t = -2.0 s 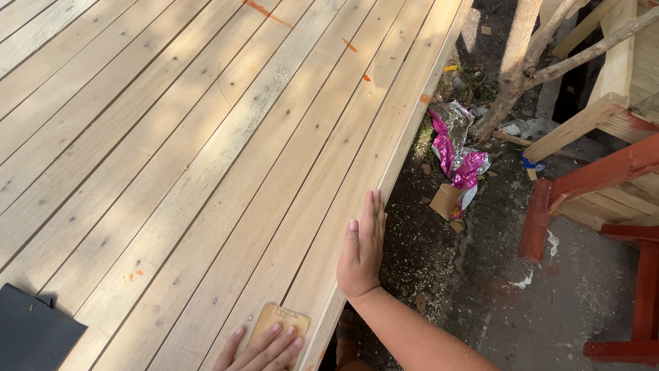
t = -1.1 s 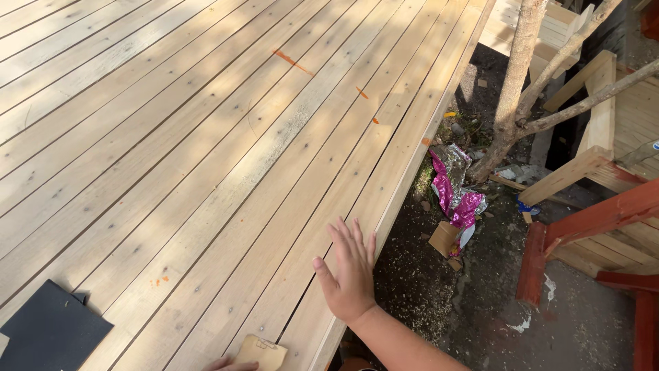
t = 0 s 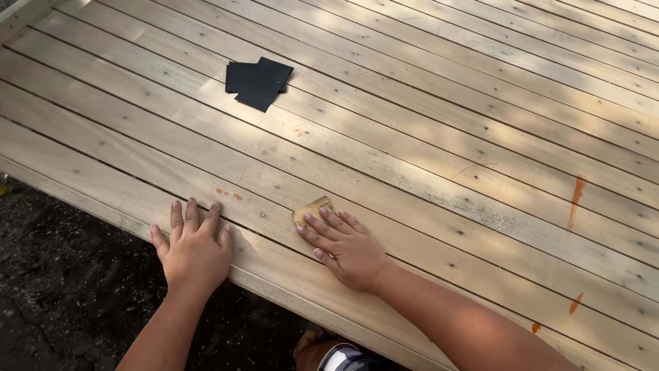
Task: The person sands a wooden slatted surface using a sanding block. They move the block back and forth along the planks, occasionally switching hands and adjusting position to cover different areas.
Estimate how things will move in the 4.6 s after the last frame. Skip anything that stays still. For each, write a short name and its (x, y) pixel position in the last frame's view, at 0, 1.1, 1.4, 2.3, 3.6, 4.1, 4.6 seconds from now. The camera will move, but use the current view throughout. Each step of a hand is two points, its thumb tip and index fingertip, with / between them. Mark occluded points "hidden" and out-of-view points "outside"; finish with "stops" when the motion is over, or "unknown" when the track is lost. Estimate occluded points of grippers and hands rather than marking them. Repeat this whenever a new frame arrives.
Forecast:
tan and black sandpaper sanding block: (316, 218) (367, 295) (226, 233) (220, 230) (397, 324) (235, 242) (419, 323)
left hand: (224, 231)/(209, 204) (247, 270)/(221, 275) (250, 274)/(223, 277) (247, 276)/(219, 274) (232, 279)/(209, 276) stops
right hand: (316, 251)/(298, 226) (398, 322)/(359, 313) (241, 266)/(199, 251) (233, 266)/(200, 247) (425, 364)/(388, 335) (246, 269)/(216, 254) (437, 358)/(407, 337)

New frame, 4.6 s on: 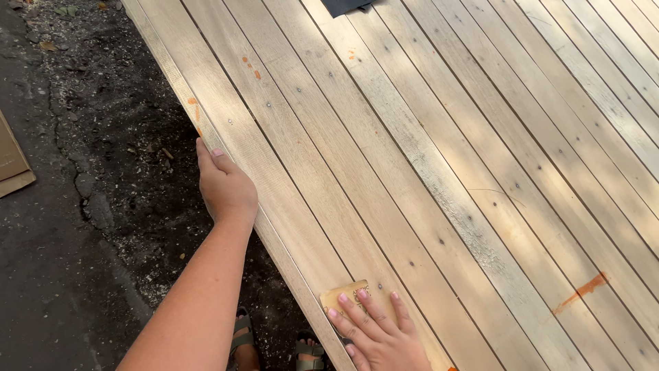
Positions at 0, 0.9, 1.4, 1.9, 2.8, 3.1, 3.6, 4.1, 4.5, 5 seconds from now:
tan and black sandpaper sanding block: (348, 303) (339, 209) (307, 146) (312, 237) (310, 104) (314, 235) (337, 188) (383, 182) (401, 226) (405, 254)
left hand: (214, 150)/(196, 139) (205, 100)/(169, 90) (225, 140)/(187, 127) (222, 139)/(186, 128) (223, 138)/(190, 128) (222, 137)/(188, 126) (218, 132)/(184, 123) (209, 131)/(177, 123) (202, 133)/(171, 124) (195, 125)/(154, 107)
right hand: (343, 342)/(329, 305) (336, 243)/(324, 212) (303, 177)/(293, 146) (311, 274)/(294, 239) (302, 134)/(294, 105) (315, 271)/(299, 237) (330, 227)/(323, 191) (371, 216)/(370, 183) (387, 256)/(393, 222) (388, 280)/(403, 247)

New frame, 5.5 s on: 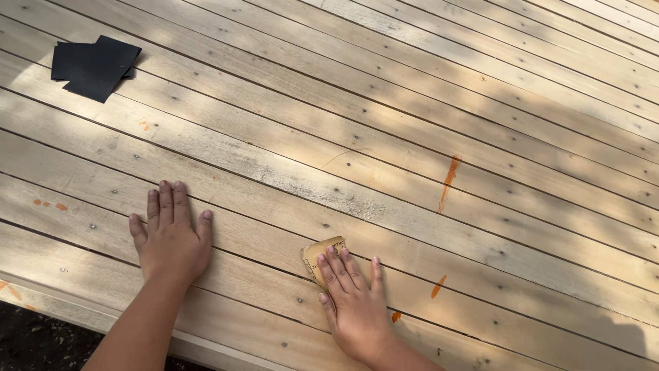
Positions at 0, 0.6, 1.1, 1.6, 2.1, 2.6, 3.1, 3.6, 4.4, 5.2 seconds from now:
tan and black sandpaper sanding block: (325, 258) (322, 250) (331, 216) (317, 241) (341, 214) (343, 199) (355, 173) (354, 171) (370, 189) (285, 195)
left hand: (205, 212)/(175, 183) (240, 174)/(229, 137) (239, 176)/(227, 139) (235, 177)/(224, 139) (237, 175)/(226, 138) (238, 175)/(227, 139) (237, 175)/(227, 138) (236, 176)/(226, 139) (235, 175)/(226, 139) (229, 173)/(226, 141)
right hand: (322, 295)/(322, 256) (306, 272)/(315, 236) (309, 240)/(323, 206) (300, 266)/(312, 232) (322, 234)/(334, 205) (323, 213)/(338, 188) (330, 189)/(350, 165) (327, 188)/(349, 163) (343, 201)/(365, 176) (266, 221)/(277, 189)

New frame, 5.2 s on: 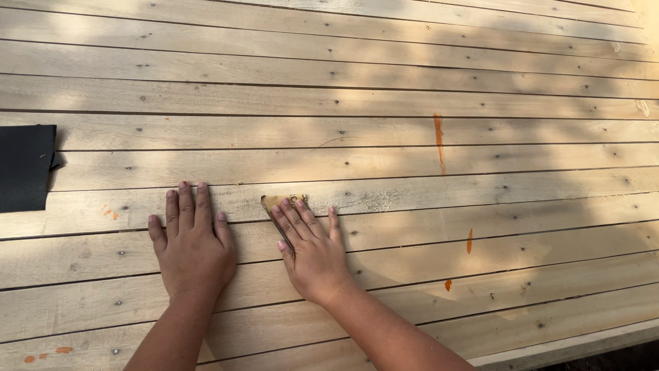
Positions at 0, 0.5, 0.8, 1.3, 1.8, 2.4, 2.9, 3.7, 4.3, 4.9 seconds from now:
tan and black sandpaper sanding block: (285, 211) (306, 211) (306, 196) (306, 208) (146, 205) (99, 196) (234, 188) (70, 208) (119, 211) (250, 202)
left hand: (219, 215)/(199, 182) (220, 216)/(200, 184) (222, 215)/(200, 181) (306, 225)/(304, 216) (172, 195)/(162, 220) (130, 180)/(128, 210) (257, 189)/(244, 201) (114, 189)/(112, 221) (143, 201)/(137, 222) (271, 207)/(258, 217)
right hand: (279, 245)/(274, 209) (304, 231)/(295, 198) (302, 220)/(295, 187) (343, 218)/(348, 197) (372, 195)/(387, 169) (371, 196)/(384, 169) (381, 195)/(384, 168) (379, 194)/(384, 167) (383, 193)/(387, 165) (387, 194)/(387, 167)

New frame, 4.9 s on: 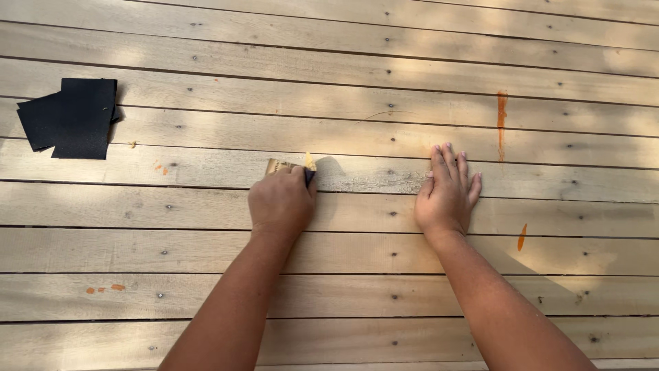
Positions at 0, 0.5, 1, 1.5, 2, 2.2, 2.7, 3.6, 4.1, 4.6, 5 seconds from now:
tan and black sandpaper sanding block: (289, 172) (380, 176) (264, 161) (133, 160) (286, 161) (141, 159) (280, 158) (131, 170) (235, 184) (376, 201) (98, 211)
left hand: (310, 179)/(296, 187) (391, 188)/(383, 187) (290, 166)/(276, 174) (167, 146)/(162, 172) (306, 168)/(292, 175) (174, 150)/(168, 174) (301, 165)/(287, 171) (162, 161)/(156, 184) (258, 189)/(243, 199) (382, 214)/(379, 215) (141, 203)/(133, 224)

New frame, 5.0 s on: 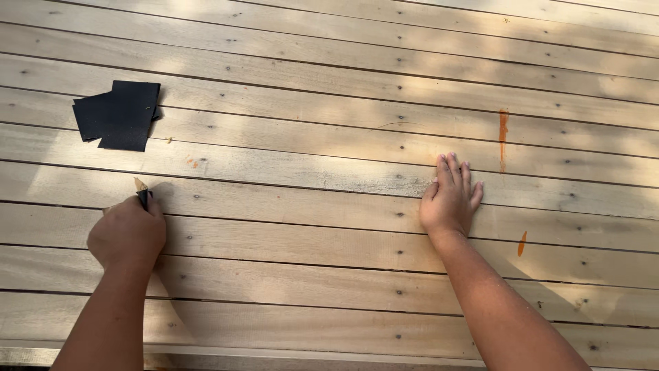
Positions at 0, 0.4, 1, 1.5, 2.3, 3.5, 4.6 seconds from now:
tan and black sandpaper sanding block: (128, 203) (387, 245) (258, 222) (167, 224) (383, 226) (405, 171) (380, 189)
left hand: (166, 199)/(157, 218) (387, 252)/(385, 255) (280, 233)/(267, 238) (191, 222)/(184, 244) (378, 199)/(385, 217) (302, 164)/(286, 140) (302, 166)/(285, 139)
right hand: (435, 183)/(442, 156) (423, 193)/(434, 166) (424, 224)/(422, 201) (425, 214)/(434, 185) (393, 230)/(375, 212) (385, 194)/(395, 164) (366, 210)/(371, 179)

